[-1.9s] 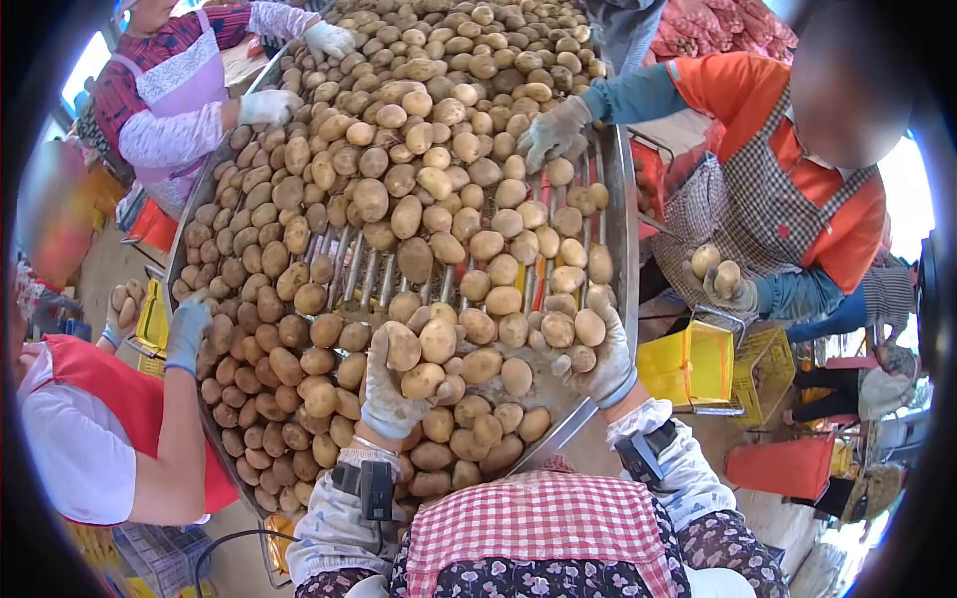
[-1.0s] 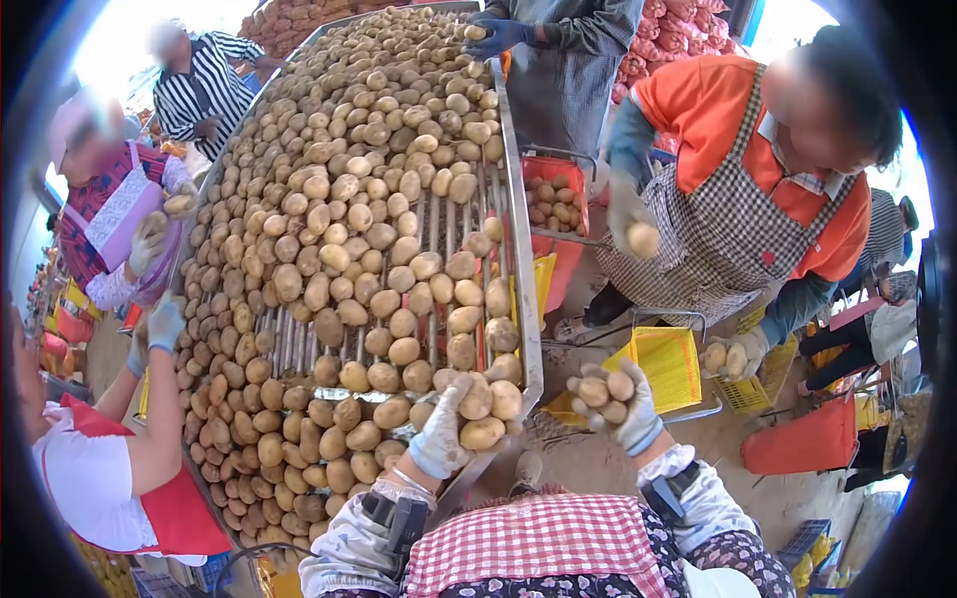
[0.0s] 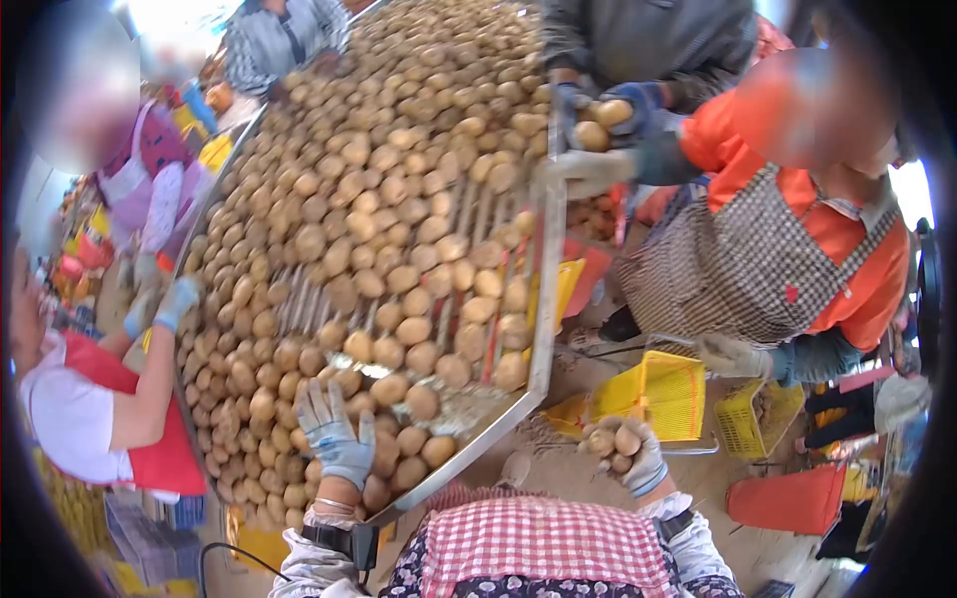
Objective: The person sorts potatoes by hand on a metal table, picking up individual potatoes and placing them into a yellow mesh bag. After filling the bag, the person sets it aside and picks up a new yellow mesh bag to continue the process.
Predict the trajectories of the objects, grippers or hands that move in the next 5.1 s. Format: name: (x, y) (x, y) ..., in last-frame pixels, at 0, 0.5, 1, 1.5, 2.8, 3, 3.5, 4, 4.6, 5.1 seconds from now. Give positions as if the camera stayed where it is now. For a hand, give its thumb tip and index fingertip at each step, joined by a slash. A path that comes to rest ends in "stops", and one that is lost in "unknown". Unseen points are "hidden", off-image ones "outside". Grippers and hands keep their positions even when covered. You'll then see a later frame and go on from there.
handful of small potatoes: (613, 446) (456, 423) (414, 371) (446, 391) (575, 344) (574, 348) (675, 373) (571, 422) (521, 461) (580, 406)
left hand: (367, 415)/(332, 380) (322, 397)/(290, 367) (324, 486)/(291, 442) (307, 423)/(278, 384) (379, 364)/(356, 336) (376, 366)/(355, 341) (375, 366)/(360, 347) (384, 380)/(371, 347) (375, 384)/(367, 350) (381, 406)/(363, 369)
right hand: (633, 416)/(602, 422) (438, 423)/(442, 416) (407, 388)/(409, 350) (438, 370)/(435, 366) (599, 319)/(569, 320) (597, 319)/(564, 325) (706, 351)/(677, 358) (600, 394)/(561, 401) (556, 439)/(518, 441) (618, 385)/(582, 375)

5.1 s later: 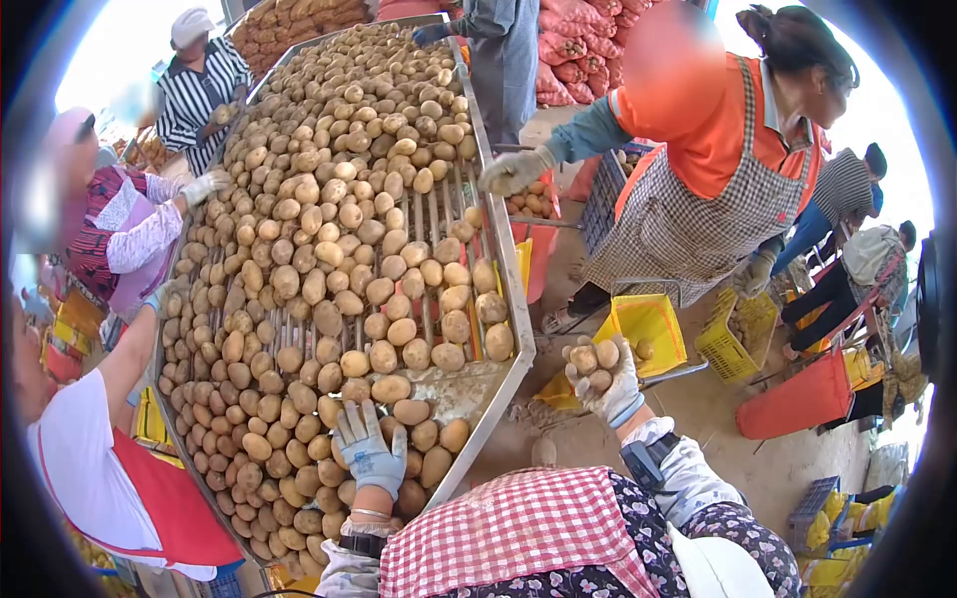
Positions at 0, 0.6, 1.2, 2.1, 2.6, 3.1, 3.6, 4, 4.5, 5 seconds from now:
handful of small potatoes: (592, 366) (564, 296) (553, 272) (560, 344) hidden hidden hidden hidden hidden hidden
large oval potato: hidden hidden hidden hidden (401, 388) (401, 388) (401, 388) (403, 406) (405, 432) (564, 428)
left hand: (400, 433)/(370, 402) (380, 401)/(359, 379) (371, 401)/(350, 379) (371, 393)/(351, 374) (375, 513)/(333, 491) (370, 501)/(328, 475) (331, 519)/(295, 507) (351, 546)/(315, 530) (354, 534)/(322, 514) (370, 481)/(353, 452)
right hand: (620, 335)/(584, 337) (577, 262)/(543, 282) (562, 243)/(535, 262) (563, 321)/(551, 325) (448, 444)/(428, 405) (412, 432)/(397, 389) (391, 453)/(360, 433) (352, 477)/(340, 451) (320, 432)/(306, 467) (527, 404)/(513, 411)

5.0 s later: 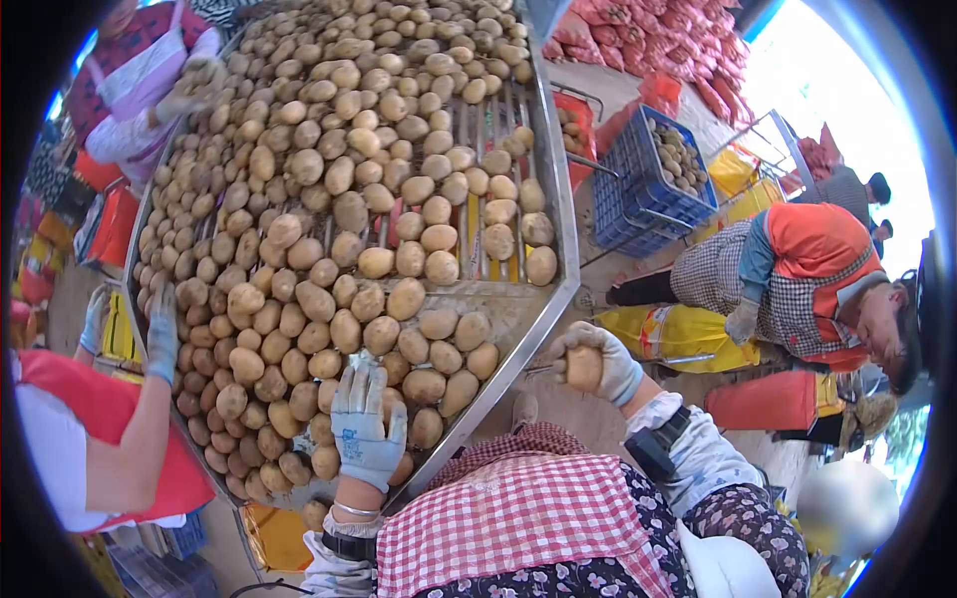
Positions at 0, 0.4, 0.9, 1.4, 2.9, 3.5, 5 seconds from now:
large oval potato: (583, 368) (561, 429) (565, 363) hidden hidden hidden hidden
yellow mesh bag with red label: (508, 227) (508, 227) (508, 227) (508, 227) (678, 300) (622, 332) (626, 287)
left hand: (396, 407)/(378, 371) (539, 399)/(548, 378) (543, 319)/(534, 269) (560, 322)/(551, 286) (663, 305)/(638, 290) (649, 298)/(632, 304) (640, 266)/(638, 252)
right hand: (584, 331)/(569, 337) (567, 394)/(558, 399) (589, 314)/(581, 316) (549, 215)/(556, 192) (766, 263)/(766, 257) (699, 296)/(698, 278) (694, 244)/(688, 238)

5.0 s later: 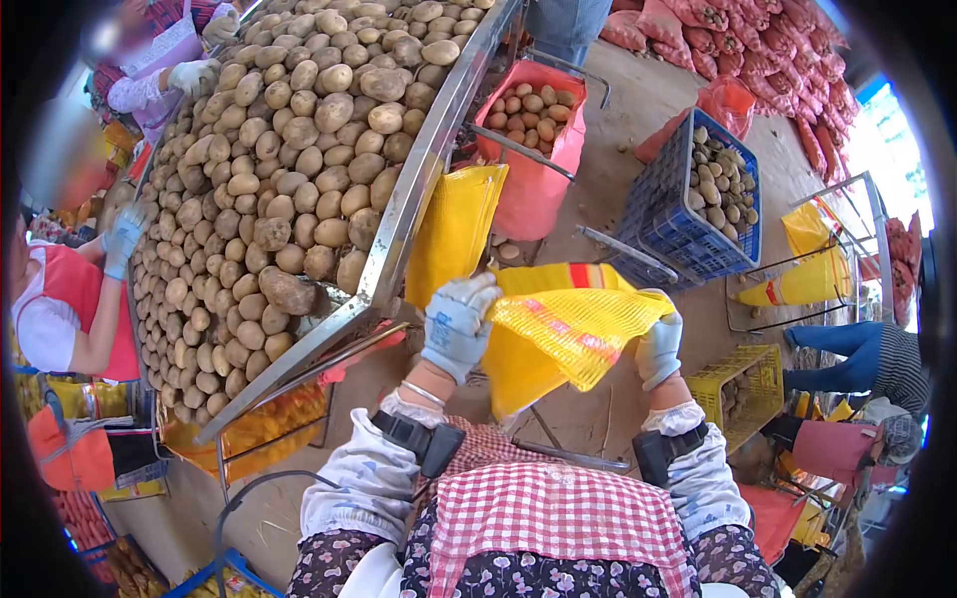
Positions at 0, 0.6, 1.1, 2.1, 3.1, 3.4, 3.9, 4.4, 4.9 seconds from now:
large oval potato: hidden (577, 393) (565, 374) (586, 365) hidden hidden hidden hidden hidden
yellow mesh bag with red label: (561, 329) (508, 338) (511, 341) (537, 324) (553, 349) (554, 372) (587, 334) (594, 313) (583, 308)
left hand: (493, 312)/(497, 292) (541, 363)/(522, 358) (521, 365)/(524, 373) (532, 362)/(529, 354) (566, 355)/(572, 350) (543, 345)/(543, 334) (559, 286)/(553, 290) (562, 253)/(573, 248) (553, 267)/(560, 261)
right hand: (635, 305)/(632, 293) (553, 357)/(551, 354) (560, 325)/(545, 324) (586, 314)/(567, 330) (585, 352)/(579, 313) (613, 362)/(607, 346) (650, 334)/(648, 331) (636, 323)/(631, 324) (645, 302)/(647, 313)

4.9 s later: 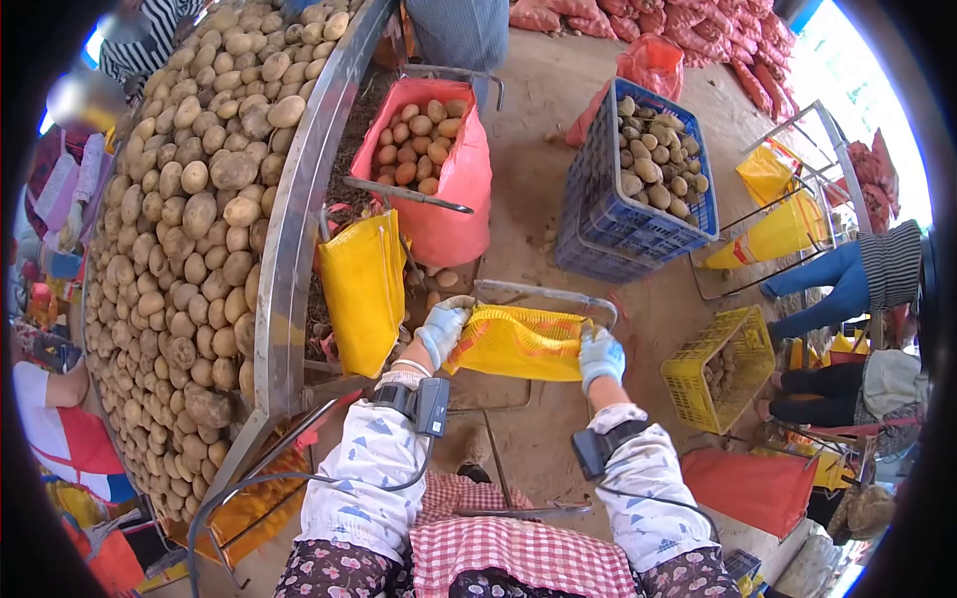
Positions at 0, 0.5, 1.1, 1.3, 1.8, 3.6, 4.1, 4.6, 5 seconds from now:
yellow mesh bag with red label: (517, 342) (522, 352) (486, 386) (487, 401) (493, 395) hidden (504, 409) (516, 390) (498, 410)
left hand: (468, 311)/(475, 302) (462, 367)/(486, 342) (478, 505)/(509, 465) (478, 503)/(498, 458) (473, 495)/(478, 457) unknown
right hand: (582, 325)/(590, 334) (564, 390)/(578, 355) (533, 436)/(535, 429) (547, 488)/(523, 454) (547, 473)/(535, 450) unknown

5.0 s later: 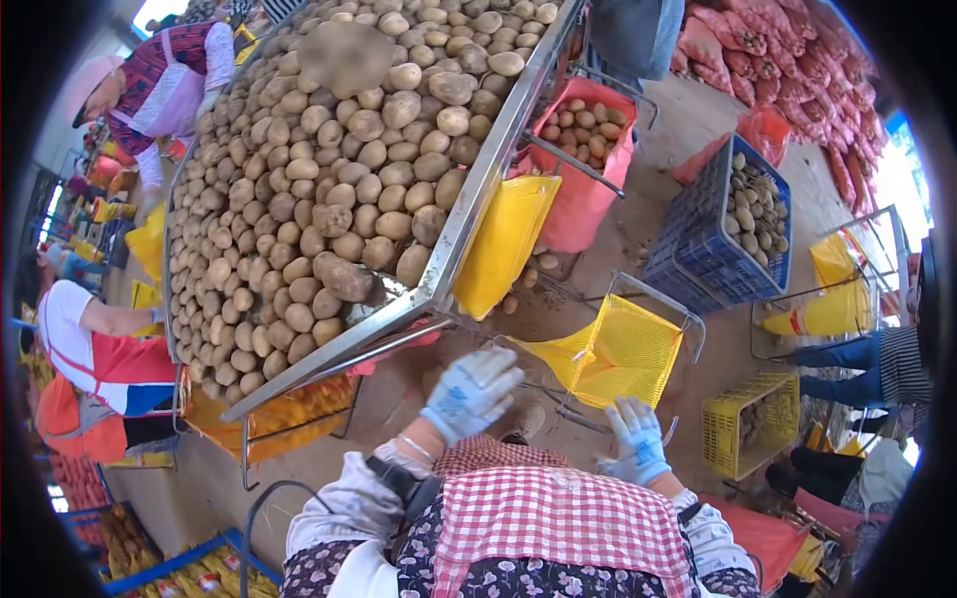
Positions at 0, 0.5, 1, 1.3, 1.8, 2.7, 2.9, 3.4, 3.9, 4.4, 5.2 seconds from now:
yellow mesh bag with red label: (619, 356) (589, 352) (573, 349) (531, 349) (531, 349) hidden hidden hidden hidden hidden hidden
left hand: (506, 397)/(517, 374) (311, 326)/(281, 288) (314, 329)/(286, 289) unknown
right hand: (596, 457)/(610, 409) (585, 417)/(585, 388) (551, 410)/(566, 386) (470, 311)/(476, 280) (299, 333)/(279, 282) (261, 373)/(239, 333) (264, 373)/(249, 343) (242, 383)/(220, 352) (233, 369)/(211, 331) (235, 365)/(215, 337) (236, 341)/(221, 305)

